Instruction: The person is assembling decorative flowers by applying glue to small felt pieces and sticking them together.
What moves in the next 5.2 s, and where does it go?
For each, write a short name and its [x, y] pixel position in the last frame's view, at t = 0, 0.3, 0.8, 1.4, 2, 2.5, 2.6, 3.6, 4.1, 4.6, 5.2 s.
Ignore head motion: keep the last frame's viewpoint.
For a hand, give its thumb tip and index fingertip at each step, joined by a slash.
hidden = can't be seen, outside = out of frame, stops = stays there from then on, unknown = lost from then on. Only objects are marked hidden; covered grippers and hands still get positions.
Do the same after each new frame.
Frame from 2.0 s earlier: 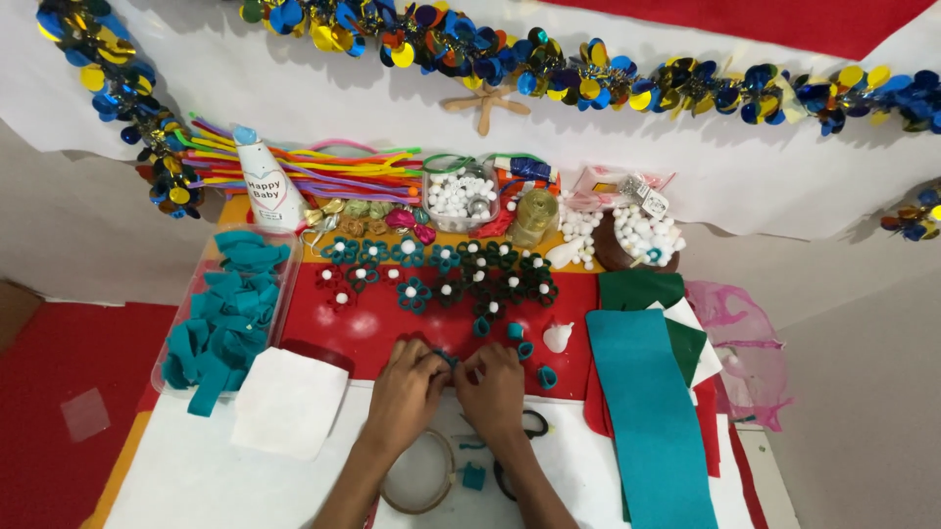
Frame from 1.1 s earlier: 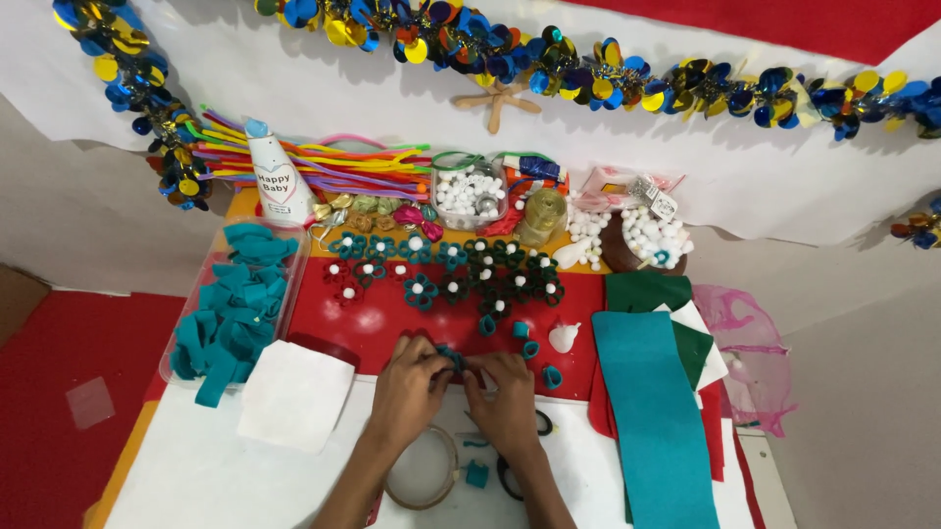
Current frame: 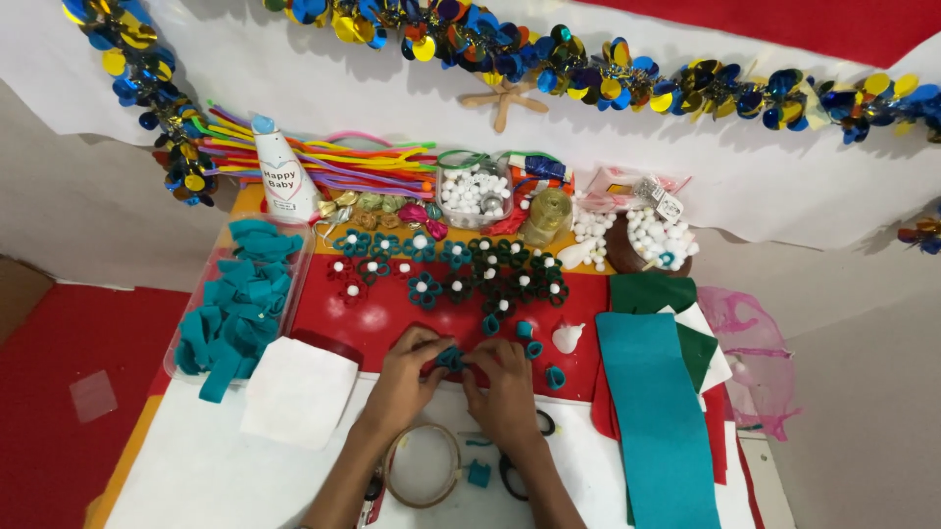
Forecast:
small white glue bottle: [566, 338] [566, 338] [566, 338] [566, 338] [566, 338] [566, 338] [566, 338] [563, 340] [493, 358] [472, 357] [473, 354]
teal felt flower: [450, 359] [453, 357] [452, 357] [452, 359] [455, 358] [455, 358] [455, 358] [446, 362] [433, 355] stops
teal felt petal loop: [556, 378] [556, 378] [556, 378] [556, 378] [553, 376] [520, 375] [511, 373] [518, 370] stops
left hand: [442, 368]/[456, 338] [445, 372]/[451, 334] [446, 372]/[452, 337] [433, 369]/[451, 334] [434, 370]/[441, 335] [446, 370]/[448, 360] [449, 371]/[449, 367] [461, 365]/[457, 364] [437, 372]/[435, 370] stops
right hand: [469, 373]/[465, 360] [472, 374]/[475, 359] [472, 373]/[471, 356] [473, 376]/[470, 355] [548, 378]/[541, 360] [526, 391]/[526, 379] [516, 389]/[515, 379] [564, 348]/[566, 334] [509, 366]/[501, 346] [508, 357]/[486, 346] [507, 352]/[486, 345]

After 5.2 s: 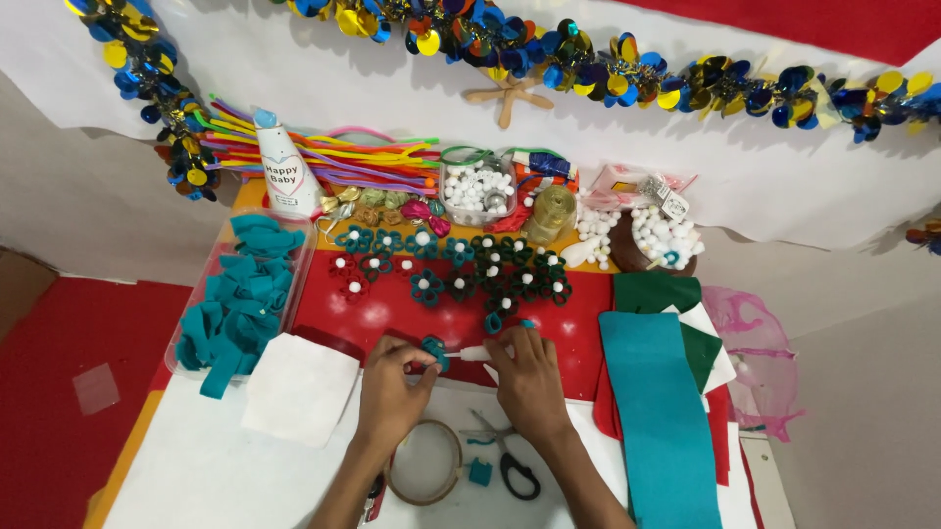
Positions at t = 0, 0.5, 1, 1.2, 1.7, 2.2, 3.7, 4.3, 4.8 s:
small white glue bottle: [476, 354] [477, 354] [480, 353] [485, 350] [478, 354] [477, 354] [579, 353] stops
teal felt petal loop: [521, 370] [521, 370] [521, 370] [521, 370] [521, 370] [521, 370] [521, 370] [522, 368] [476, 351]
left hand: [437, 367]/[436, 364] [439, 367]/[438, 363] [442, 365]/[437, 363] [441, 364]/[438, 365] [441, 364]/[435, 362] [442, 365]/[437, 361] [445, 378]/[447, 371] stops
right hand: [511, 352]/[490, 345] [516, 355]/[493, 347] [518, 355]/[495, 344] [514, 355]/[499, 342] [514, 353]/[495, 346] [512, 351]/[491, 347] [573, 364]/[587, 351] [527, 383]/[528, 368] [482, 367]/[479, 359]

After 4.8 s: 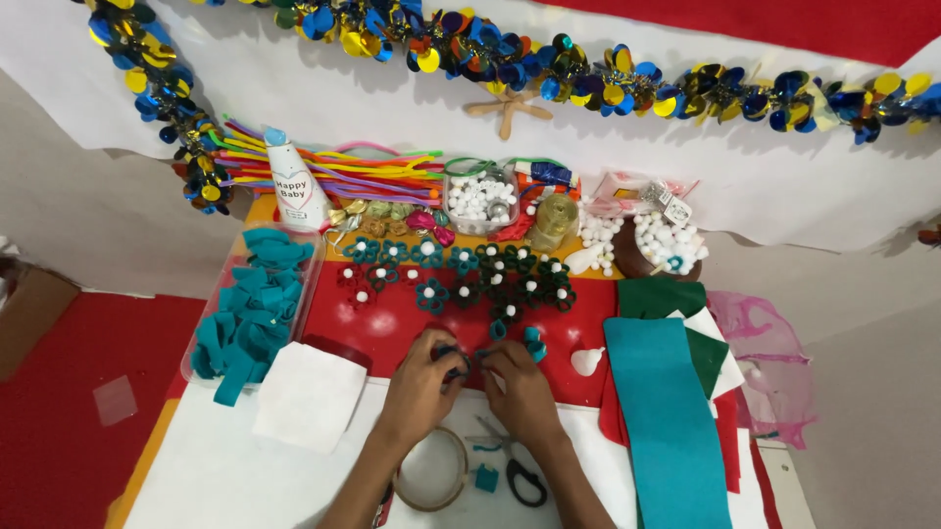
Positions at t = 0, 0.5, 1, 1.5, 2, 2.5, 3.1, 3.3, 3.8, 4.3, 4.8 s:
teal felt flower: [450, 363] [457, 363] [463, 364] [464, 361] [465, 360] [465, 361] [465, 359] [465, 360] [463, 361] [466, 353] [466, 353]
left hand: [457, 377]/[458, 373] [461, 378]/[462, 374] [461, 383]/[460, 350] [443, 371]/[463, 340] [466, 381]/[467, 337] [469, 384]/[467, 336] [464, 387]/[461, 332] [462, 386]/[456, 334] [463, 382]/[464, 338] [436, 366]/[430, 351] [461, 371]/[438, 339]
right hand: [488, 372]/[484, 365] [485, 377]/[478, 355] [489, 374]/[485, 345] [490, 374]/[480, 354] [489, 371]/[474, 355] [493, 372]/[490, 349] [495, 369]/[487, 354] [493, 350]/[473, 332] [474, 350]/[475, 346] [517, 341]/[515, 329] [588, 431]/[593, 417]

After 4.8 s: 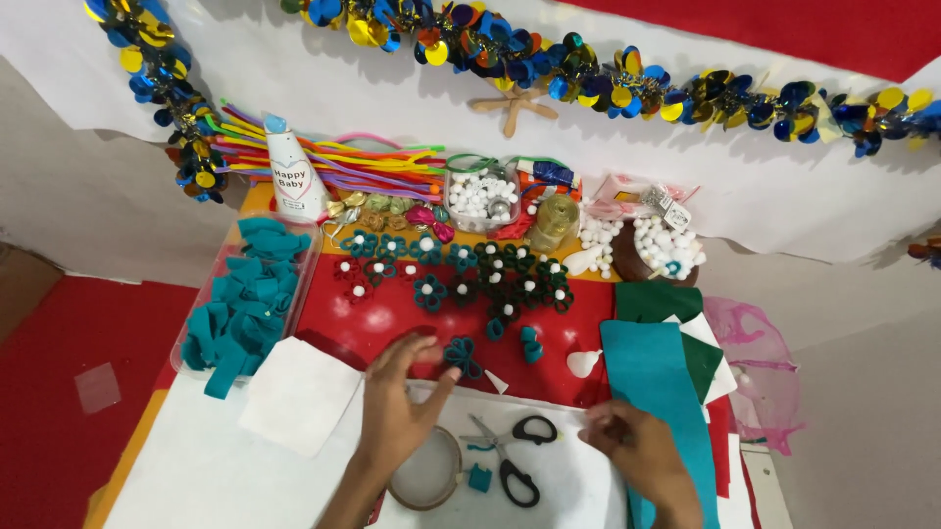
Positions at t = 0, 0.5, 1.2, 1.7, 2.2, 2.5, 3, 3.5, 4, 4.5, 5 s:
small white glue bottle: [582, 363] [582, 363] [582, 363] [582, 363] [582, 363] [582, 363] [585, 359] [543, 361] stops
teal felt petal loop: [532, 353] [530, 354] [510, 401] [514, 397] [511, 410] [510, 407] [492, 386] [498, 370] stops
left hand: [458, 372]/[435, 338] [460, 389]/[453, 351] [507, 414]/[513, 389] [494, 414]/[500, 364] [498, 418]/[510, 408] [497, 409]/[501, 411] [478, 394]/[479, 390] [485, 378]/[490, 373] stops
right hand: [581, 434]/[586, 420] [541, 364]/[530, 353] [528, 414]/[532, 388] [526, 408]/[531, 399] [523, 409]/[516, 400] [574, 402]/[565, 401] [580, 365]/[595, 358] [566, 365]/[549, 344] [603, 372]/[550, 346] [578, 364]/[555, 347] [580, 364]/[559, 348]

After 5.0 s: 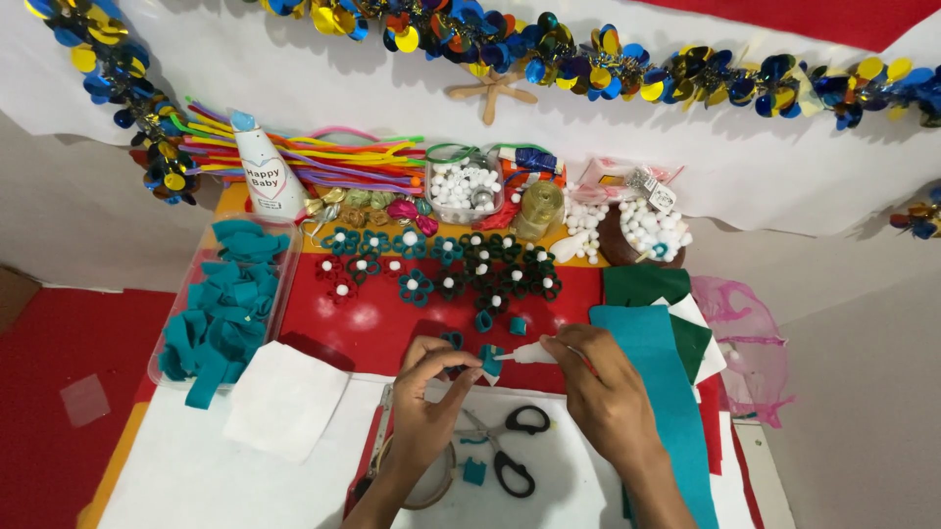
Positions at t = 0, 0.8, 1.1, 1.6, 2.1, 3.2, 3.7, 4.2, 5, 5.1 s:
small white glue bottle: [531, 353] [531, 354] [531, 355] [556, 343] stops
teal felt petal loop: [491, 360] [491, 361] [491, 364] [481, 358] [482, 362] [483, 350] [473, 353] hidden hidden hidden
left hand: [477, 368]/[481, 364] [477, 367]/[482, 362] [479, 368]/[484, 362] [480, 368]/[479, 363] [483, 364]/[476, 364] [463, 380]/[456, 330] [451, 380]/[460, 322] [446, 371]/[469, 329] stops
right hand: [569, 353]/[547, 338] [569, 353]/[548, 340] [561, 356]/[547, 341] [548, 348]/[567, 352] [570, 378]/[582, 368] [494, 360]/[490, 349] [492, 357]/[481, 357] [493, 353]/[480, 355] [486, 351]/[476, 351] [486, 351]/[477, 349]

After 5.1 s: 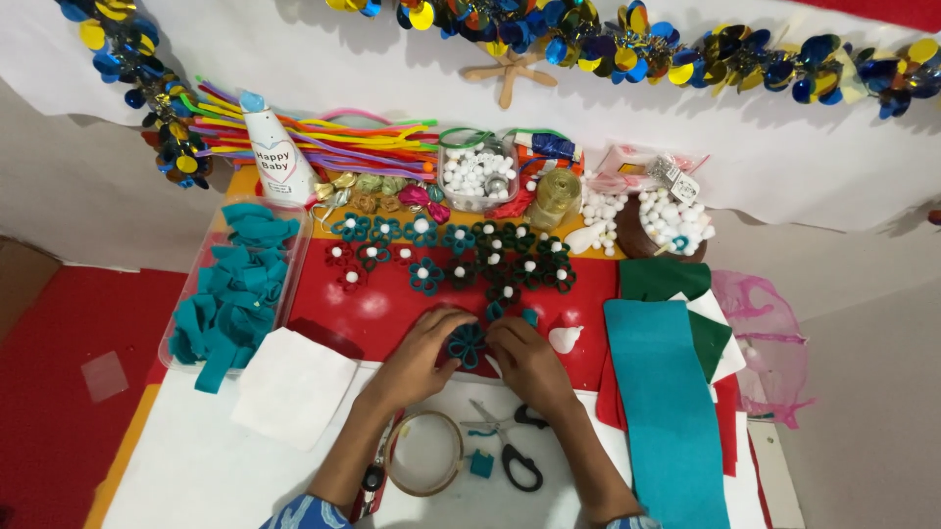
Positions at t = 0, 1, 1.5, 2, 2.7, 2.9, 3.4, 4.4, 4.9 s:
left hand: [457, 360]/[477, 316] [464, 370]/[477, 316] [466, 369]/[476, 319] [468, 368]/[477, 318] [467, 373]/[473, 314] [467, 367]/[477, 322] [480, 376]/[476, 316] [462, 369]/[463, 364] [462, 369]/[461, 363]

